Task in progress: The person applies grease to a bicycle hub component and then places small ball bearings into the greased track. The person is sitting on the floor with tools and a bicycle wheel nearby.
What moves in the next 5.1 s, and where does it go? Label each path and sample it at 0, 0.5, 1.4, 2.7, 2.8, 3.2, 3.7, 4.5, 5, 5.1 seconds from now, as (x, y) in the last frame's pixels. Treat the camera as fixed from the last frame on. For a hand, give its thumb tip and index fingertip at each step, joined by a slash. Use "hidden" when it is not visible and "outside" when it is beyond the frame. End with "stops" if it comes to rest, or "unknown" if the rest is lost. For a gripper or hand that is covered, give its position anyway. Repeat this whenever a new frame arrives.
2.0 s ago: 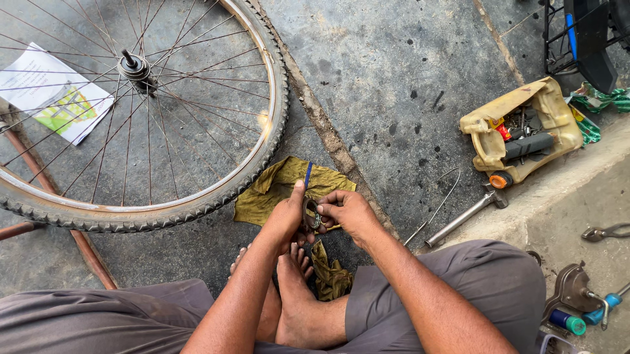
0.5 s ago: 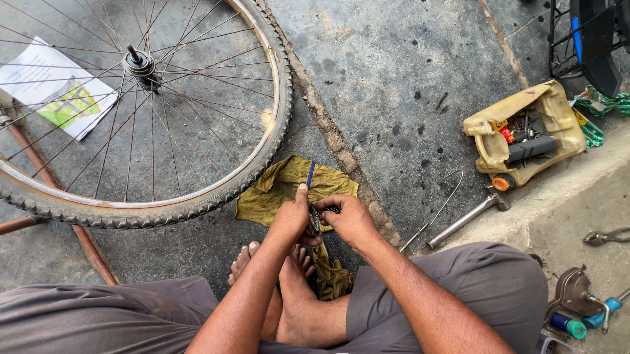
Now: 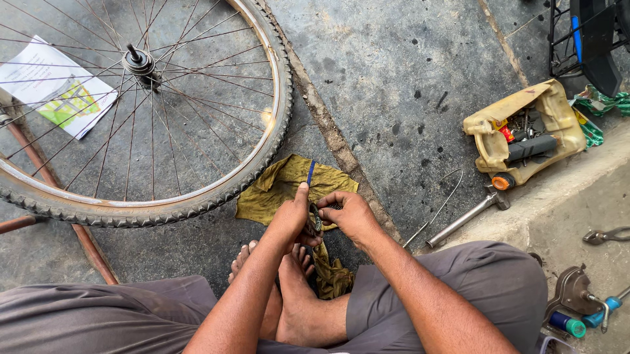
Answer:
round metal hub bearing ring: (313, 221) (314, 218) (313, 219) (313, 216) (312, 215) (314, 213) (313, 213) (315, 217) (319, 207) (316, 209)
left hand: (303, 184)/(313, 211) (301, 183)/(318, 212) (302, 182)/(312, 210) (301, 182)/(316, 213) (301, 181)/(316, 213) (301, 179)/(317, 206) (301, 179)/(318, 209) (305, 179)/(318, 211) (307, 180)/(320, 201) (310, 181)/(325, 198)

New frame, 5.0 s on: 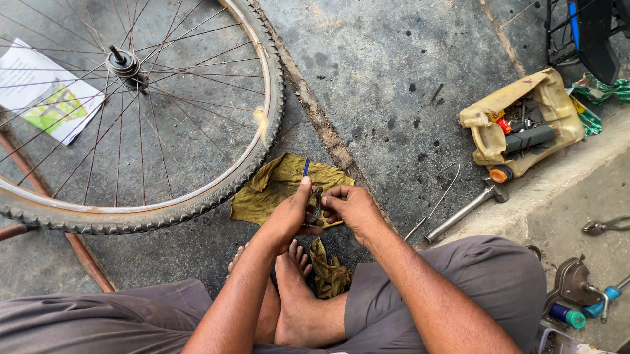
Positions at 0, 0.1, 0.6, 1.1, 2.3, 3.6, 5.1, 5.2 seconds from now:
left hand: (303, 178)/(317, 199) (305, 180)/(322, 196) (301, 184)/(315, 209) (305, 184)/(320, 203) (304, 183)/(318, 209) (301, 179)/(320, 211) (299, 178)/(316, 217) (299, 179)/(316, 218)

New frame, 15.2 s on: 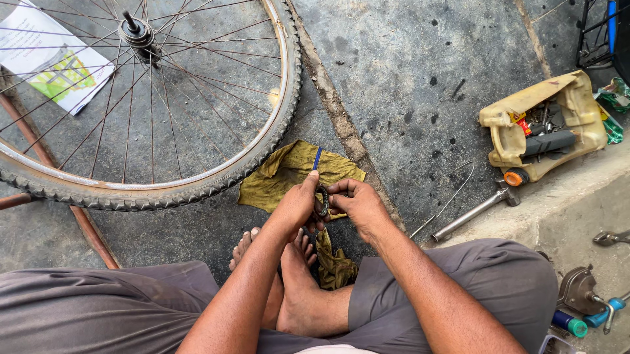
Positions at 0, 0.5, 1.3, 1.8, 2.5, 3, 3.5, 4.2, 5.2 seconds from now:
round metal hub bearing ring: (321, 202) (321, 202) (320, 201) (321, 192) (325, 180) (311, 186) (325, 192) stops
left hand: (313, 173)/(325, 207) (312, 172)/(323, 206) (313, 172)/(322, 198) (314, 169)/(327, 181) (339, 181)/(317, 142) (319, 174)/(314, 164) (329, 184)/(327, 169) (332, 186)/(330, 169) (329, 181)/(332, 172)
right hand: (332, 198)/(331, 193) (331, 196)/(331, 192) (332, 195)/(332, 192) (349, 181)/(344, 183) (347, 181)/(338, 186) (337, 204)/(333, 201) (335, 189)/(330, 184) stops

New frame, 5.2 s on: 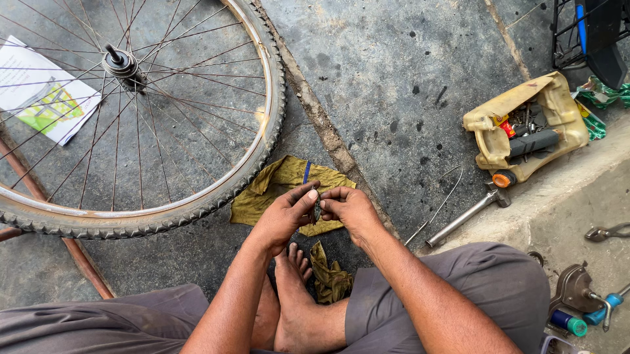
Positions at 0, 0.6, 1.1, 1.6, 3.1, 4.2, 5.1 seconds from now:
left hand: (316, 193)/(320, 184) (317, 193)/(320, 184) (309, 189)/(320, 183) (306, 184)/(317, 196) (306, 182)/(316, 200) (300, 181)/(312, 207) (295, 179)/(311, 207)

